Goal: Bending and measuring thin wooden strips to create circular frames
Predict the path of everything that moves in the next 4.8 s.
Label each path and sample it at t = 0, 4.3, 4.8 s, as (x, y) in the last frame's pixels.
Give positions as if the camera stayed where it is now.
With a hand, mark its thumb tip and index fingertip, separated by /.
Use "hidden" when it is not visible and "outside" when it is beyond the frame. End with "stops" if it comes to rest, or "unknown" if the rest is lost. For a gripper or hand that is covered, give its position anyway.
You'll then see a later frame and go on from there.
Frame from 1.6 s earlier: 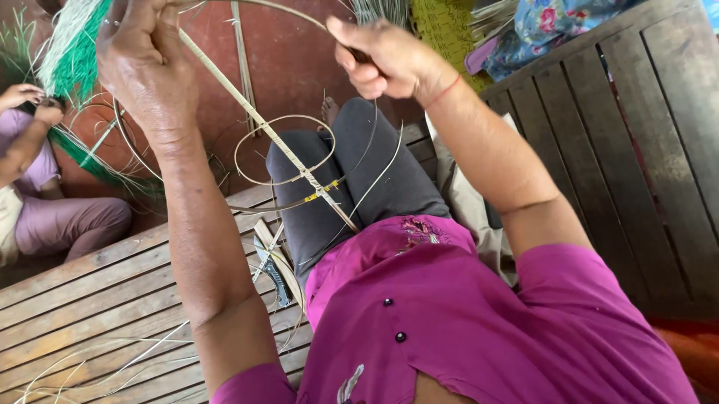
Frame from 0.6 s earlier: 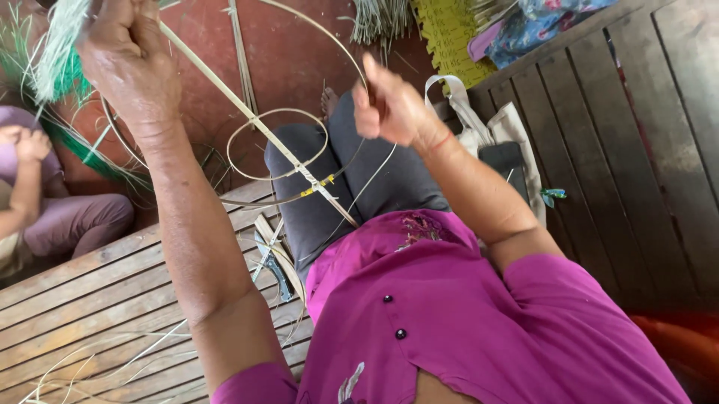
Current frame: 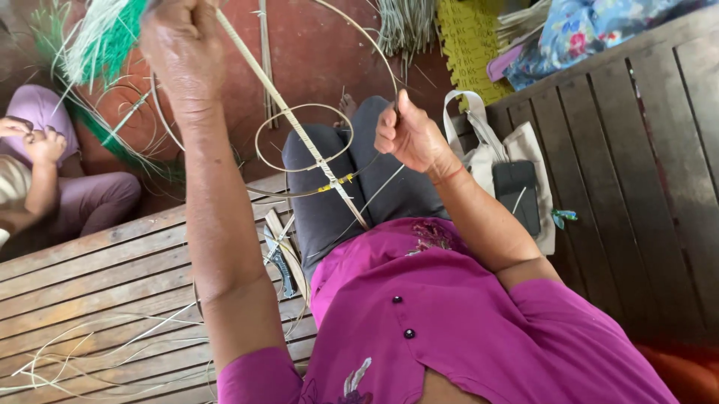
wooden hoop frame with white-wrapped spine: (273, 92) (350, 79) (345, 79)
left hand: (200, 3)/(190, 35) (210, 73)/(243, 120) (210, 120)/(238, 157)

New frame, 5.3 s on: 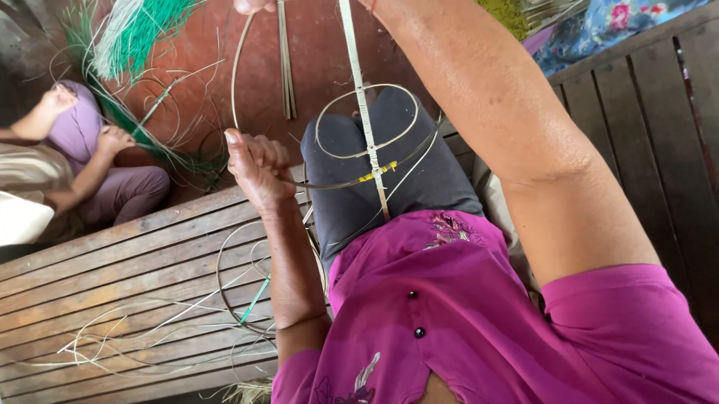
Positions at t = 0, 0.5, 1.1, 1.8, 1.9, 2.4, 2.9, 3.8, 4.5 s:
wooden hoop frame with white-wrapped spine: (356, 70) (290, 78) (256, 164) (331, 190) (332, 188) (334, 187) (338, 188) stops
left hand: (226, 135)/(258, 161) (201, 149)/(233, 172) (107, 212)/(111, 193) (261, 153)/(263, 131) (263, 150)/(267, 130) (263, 151)/(269, 130) (262, 159)/(279, 129) (268, 141)/(276, 125) (264, 153)/(290, 122)

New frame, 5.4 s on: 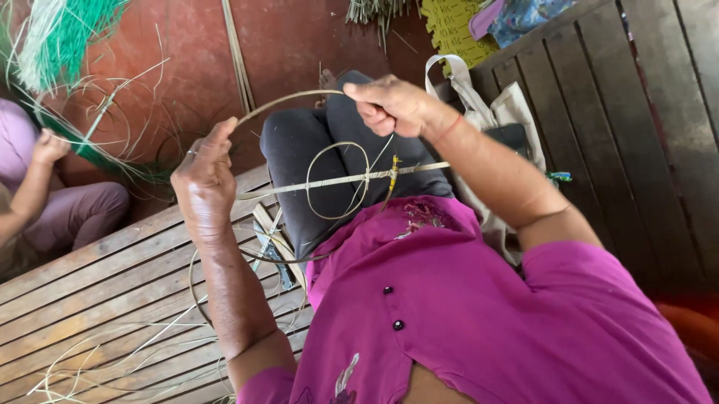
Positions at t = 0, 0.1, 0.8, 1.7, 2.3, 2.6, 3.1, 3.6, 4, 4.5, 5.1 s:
wooden hoop frame with white-wrapped spine: (298, 187) (299, 185) (293, 143) (261, 45) (269, 29) (270, 35) (229, 80) (264, 72) (334, 54) (283, 90) (373, 3)
wooden hoop frame with green-wrapped spine: (247, 278) (247, 278) (247, 278) (247, 278) (247, 278) (247, 278) (247, 278) (247, 278) (247, 278) (247, 278) (209, 299)
left hand: (206, 161)/(229, 120) (208, 163)/(231, 121) (127, 133)/(113, 109) (155, 142)/(200, 161) (190, 142)/(228, 152) (195, 141)/(232, 158) (122, 153)/(168, 171) (150, 166)/(168, 151) (227, 258)/(227, 252) (252, 253)/(249, 250) (212, 256)/(213, 244)
right hand: (344, 87)/(378, 109) (347, 90)/(382, 109) (393, 167)/(391, 167) (351, 138)/(352, 148) (335, 138)/(332, 145) (335, 141)/(332, 149) (342, 138)/(342, 136) (362, 128)/(361, 118) (391, 128)/(392, 120) (374, 132)/(372, 124) (410, 102)/(407, 97)

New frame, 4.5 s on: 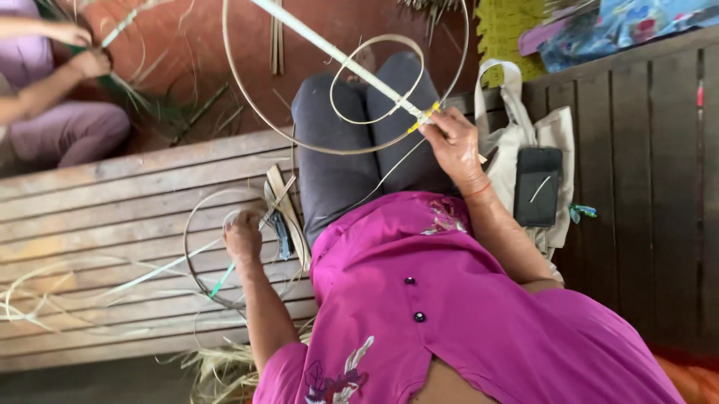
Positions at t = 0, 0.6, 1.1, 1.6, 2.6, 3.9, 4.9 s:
wooden hoop frame with white-wrapped spine: (340, 56) outside (378, 43) (341, 114) (348, 140) (316, 83) (299, 106)
wooden hoop frame with green-wrapped spine: (242, 249) (209, 251) (343, 141) (348, 141) (348, 141) (316, 84) (307, 106)
left hand: (256, 214)/(254, 211) (219, 209)/(222, 196) (397, 152)/(398, 147) (255, 137)/(261, 126) (269, 114)/(269, 114) (179, 51)/(175, 42) (156, 97)/(157, 102)
right hand: (419, 123)/(421, 114) (465, 102)/(463, 96) (487, 137)/(490, 146) (429, 159)/(429, 150) (426, 162)/(432, 166) (447, 108)/(443, 105) (434, 114)/(431, 109)

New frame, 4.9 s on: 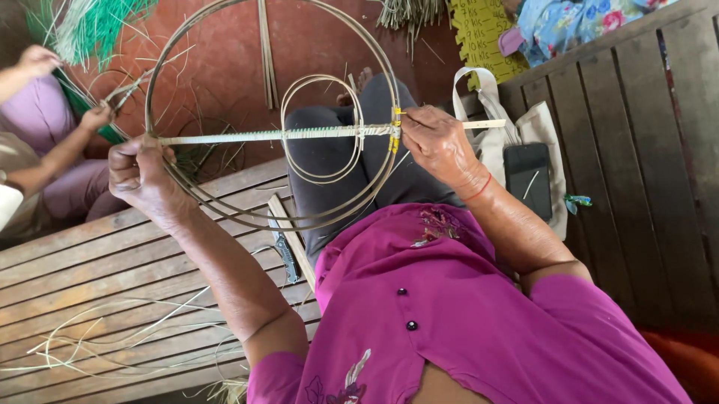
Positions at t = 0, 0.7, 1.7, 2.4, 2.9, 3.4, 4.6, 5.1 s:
wooden hoop frame with white-wrapped spine: (275, 135) (278, 136) (306, 120) (186, 106) (196, 110) (185, 113) (179, 129) (186, 130)
wooden hoop frame with green-wrapped spine: (281, 134) (283, 135) (327, 156) stops
left hand: (149, 145)/(150, 149) (153, 143)/(157, 153) (225, 149)/(220, 143) (315, 199)/(335, 186) (316, 205)/(337, 194) (314, 209)/(338, 205) (316, 211)/(339, 206) (322, 207)/(345, 205)
right hand: (402, 124)/(398, 119) (412, 128)/(400, 102) (411, 161)/(411, 158) (346, 226)/(354, 240) (348, 231)/(357, 245) (348, 234)/(358, 250) (357, 223)/(364, 242) (360, 219)/(371, 238)

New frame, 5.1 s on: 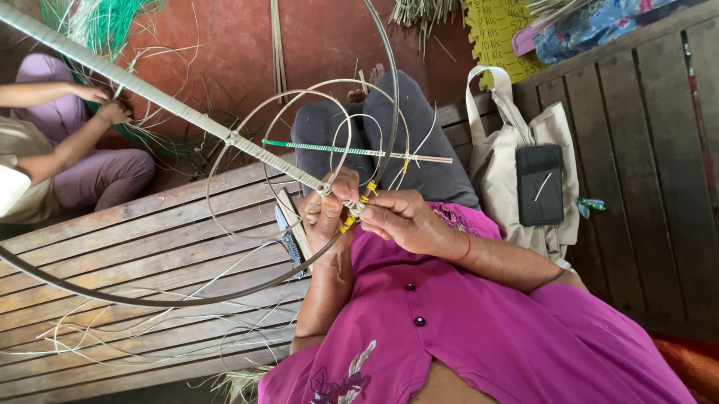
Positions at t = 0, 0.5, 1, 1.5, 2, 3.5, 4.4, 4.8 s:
wooden hoop frame with white-wrapped spine: (193, 117) (186, 131) (190, 118) (331, 137) (338, 145) (296, 130) (294, 118) (290, 123)
wooden hoop frame with green-wrapped spine: (335, 149) (335, 149) (335, 149) (335, 149) (335, 149) (301, 127) (297, 114) (293, 120)
left hand: (327, 198)/(349, 198) (319, 200)/(341, 195) (324, 190)/(341, 183) (233, 119)/(240, 120) (267, 138)/(263, 134) (179, 135)/(178, 141) (171, 119)/(170, 128) (164, 124)/(163, 135)
right hand: (364, 213)/(374, 231) (359, 212)/(372, 232) (360, 205)/(368, 222) (419, 150)/(416, 151) (415, 155)/(412, 152) (424, 122)/(419, 117) (425, 112)/(420, 109) (420, 115)/(415, 115)

